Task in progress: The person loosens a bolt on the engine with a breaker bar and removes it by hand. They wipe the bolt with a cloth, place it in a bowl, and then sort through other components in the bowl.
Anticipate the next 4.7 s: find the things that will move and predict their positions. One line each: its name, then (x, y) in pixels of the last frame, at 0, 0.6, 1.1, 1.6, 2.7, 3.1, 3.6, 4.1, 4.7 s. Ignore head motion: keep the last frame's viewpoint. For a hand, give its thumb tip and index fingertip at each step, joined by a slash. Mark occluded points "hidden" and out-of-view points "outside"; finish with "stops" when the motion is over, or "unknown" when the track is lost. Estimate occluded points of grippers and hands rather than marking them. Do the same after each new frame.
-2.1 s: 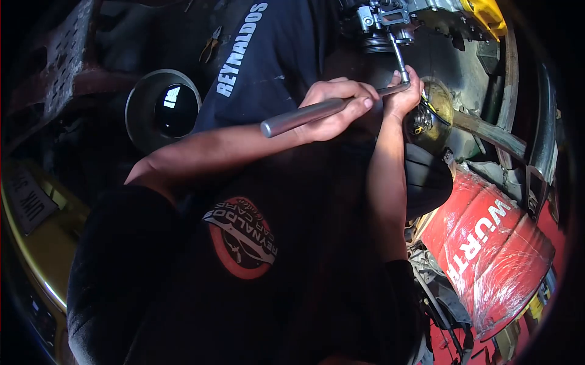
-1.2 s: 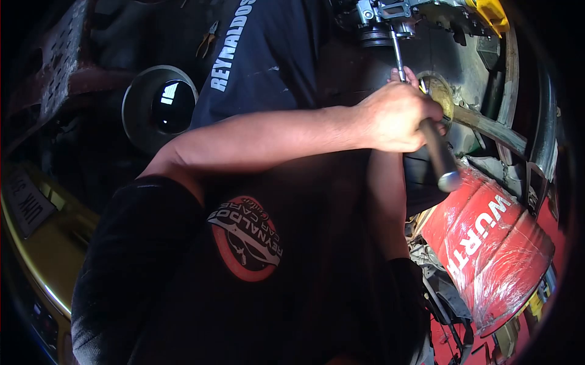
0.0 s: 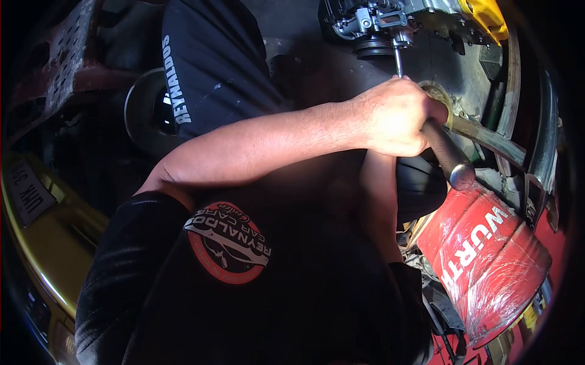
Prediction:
long steel breaker bar: (430, 130) (407, 113) (508, 108) (473, 96) (440, 104) (418, 92) (431, 111) (431, 116) hidden
left hand: (433, 137)/(424, 125) (426, 119)/(415, 108) (484, 114)/(480, 107) (466, 114)/(455, 98) (441, 116)/(450, 104) (437, 112)/(438, 107) (427, 123)/(436, 111) (427, 130)/(438, 115) (389, 87)/(374, 49)
right hand: (402, 80)/(396, 76) (398, 76)/(405, 76) (405, 81)/(399, 74) (407, 80)/(401, 71) (411, 96)/(397, 82) (415, 103)/(400, 94) (415, 104)/(404, 97) (413, 96)/(404, 91) (395, 77)/(389, 76)

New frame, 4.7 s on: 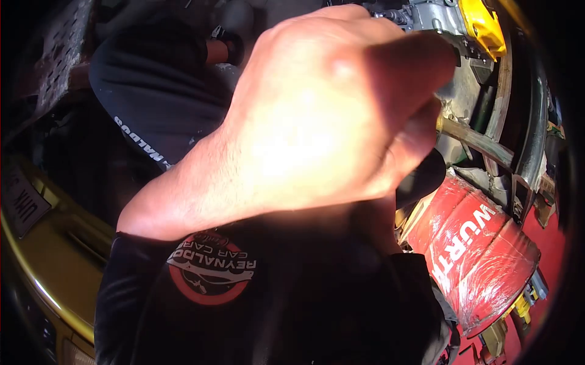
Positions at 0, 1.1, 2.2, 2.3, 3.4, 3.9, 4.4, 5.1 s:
long steel breaker bar: hidden (326, 99) (336, 110) (361, 100) (295, 78) stops
left hand: (424, 124)/(420, 93) (290, 107)/(291, 102) (385, 134)/(377, 124) (380, 109)/(368, 100) (395, 69)/(388, 71) (399, 72)/(395, 75) stops
right hand: (394, 84)/(388, 83) (400, 83)/(395, 85) (398, 69)/(386, 71) (395, 67)/(384, 68) (398, 78)/(388, 79) (397, 77)/(398, 79) (395, 74)/(387, 73) (395, 76)/(395, 76)

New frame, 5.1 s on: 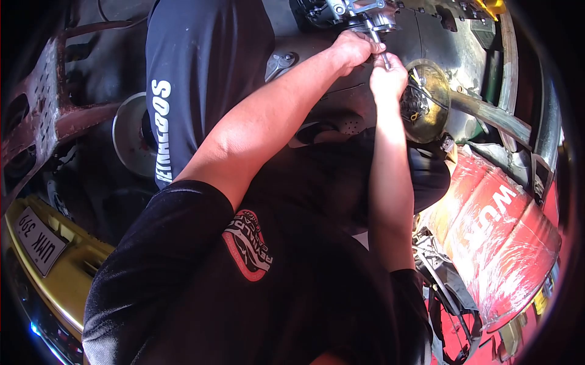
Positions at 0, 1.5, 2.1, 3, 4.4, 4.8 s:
chrome socket extension: (379, 47) (383, 55) (379, 53) (373, 45) (337, 78) (307, 72)
left hand: (384, 46)/(379, 52) (382, 48)/(382, 50) (382, 51)/(383, 56) (386, 54)/(374, 56) (349, 84)/(342, 89) (317, 79)/(308, 82)
right hand: (380, 54)/(381, 54) (391, 70)/(401, 69) (394, 68)/(385, 67) (380, 67)/(380, 67) (372, 28)/(368, 27) (365, 22)/(358, 20)

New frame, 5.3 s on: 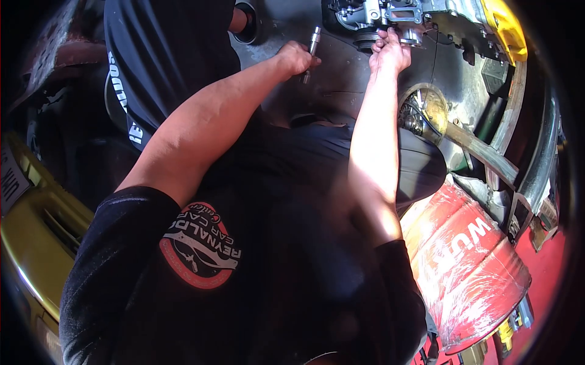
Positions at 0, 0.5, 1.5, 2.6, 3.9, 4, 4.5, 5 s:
small metal bolt: (388, 30) (392, 31) (389, 44) (400, 82) (435, 110) (472, 138) hidden hidden
left hand: (321, 61)/(315, 63) (321, 63)/(314, 65) (314, 70)/(306, 67) (394, 79)/(400, 73) (396, 94)/(393, 90) (387, 90)/(380, 88) (293, 85)/(302, 57) (318, 82)/(317, 62)
right hand: (393, 30)/(393, 30) (392, 29)/(394, 29) (387, 46)/(391, 45) (398, 87)/(401, 78) (435, 123)/(437, 112) (473, 150)/(475, 142) (550, 212)/(549, 211) (552, 207)/(550, 207)

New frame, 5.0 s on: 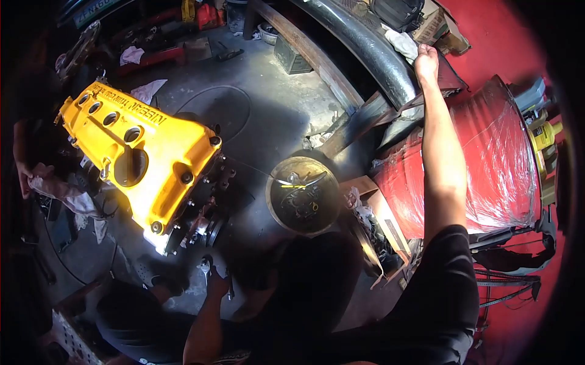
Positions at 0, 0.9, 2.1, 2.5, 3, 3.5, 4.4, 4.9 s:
small metal bolt: hidden (269, 284) (263, 302) (256, 301) (247, 305) (254, 299) (231, 303) hidden
white cloth rag: (402, 44) (222, 314) (213, 313) (216, 320) (229, 311) (216, 311) (213, 319) (218, 314)
left hand: (230, 277)/(216, 266) (231, 308)/(242, 283) (237, 313)/(238, 300) (240, 320)/(242, 303) (253, 316)/(244, 305) (230, 306)/(236, 303) (245, 318)/(232, 307) (237, 306)/(233, 305)
right hand: (421, 45)/(421, 47) (275, 288)/(271, 282) (268, 301)/(261, 298) (259, 300)/(250, 297) (251, 305)/(246, 302) (262, 301)/(254, 293) (235, 306)/(230, 303) (237, 309)/(238, 305)

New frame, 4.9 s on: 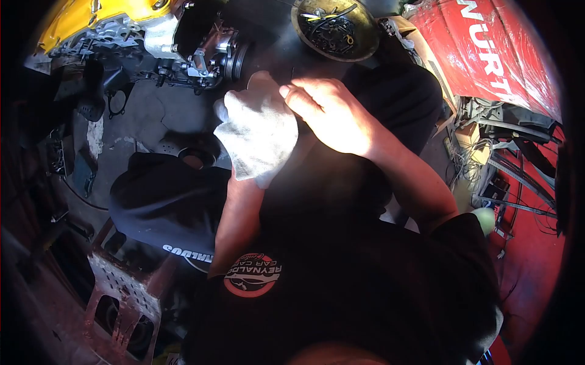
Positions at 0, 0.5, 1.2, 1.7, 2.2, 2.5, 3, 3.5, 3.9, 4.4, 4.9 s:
small metal bolt: hidden hidden hidden (294, 97) (295, 90) (292, 92) (287, 94) (286, 96) (286, 92) (299, 93) (310, 94)
white cloth rag: (258, 128) (252, 135) (257, 119) (267, 120) (230, 123) (244, 127) (256, 124) (247, 129) (252, 121) (261, 126) (258, 120)
left hand: (283, 106)/(277, 104) (288, 119)/(277, 110) (286, 106)/(277, 84) (303, 112)/(287, 91) (269, 104)/(263, 90) (290, 124)/(276, 99) (294, 114)/(263, 97) (276, 115)/(269, 111) (284, 107)/(276, 93) (281, 141)/(278, 116) (287, 105)/(283, 95)
right hand: (286, 94)/(285, 101) (266, 99)/(271, 96) (281, 98)/(284, 96) (289, 100)/(296, 102) (304, 94)/(305, 83) (301, 95)/(300, 82) (292, 101)/(290, 91) (296, 99)/(293, 92) (295, 87)/(286, 87) (287, 99)/(286, 100) (314, 97)/(309, 95)

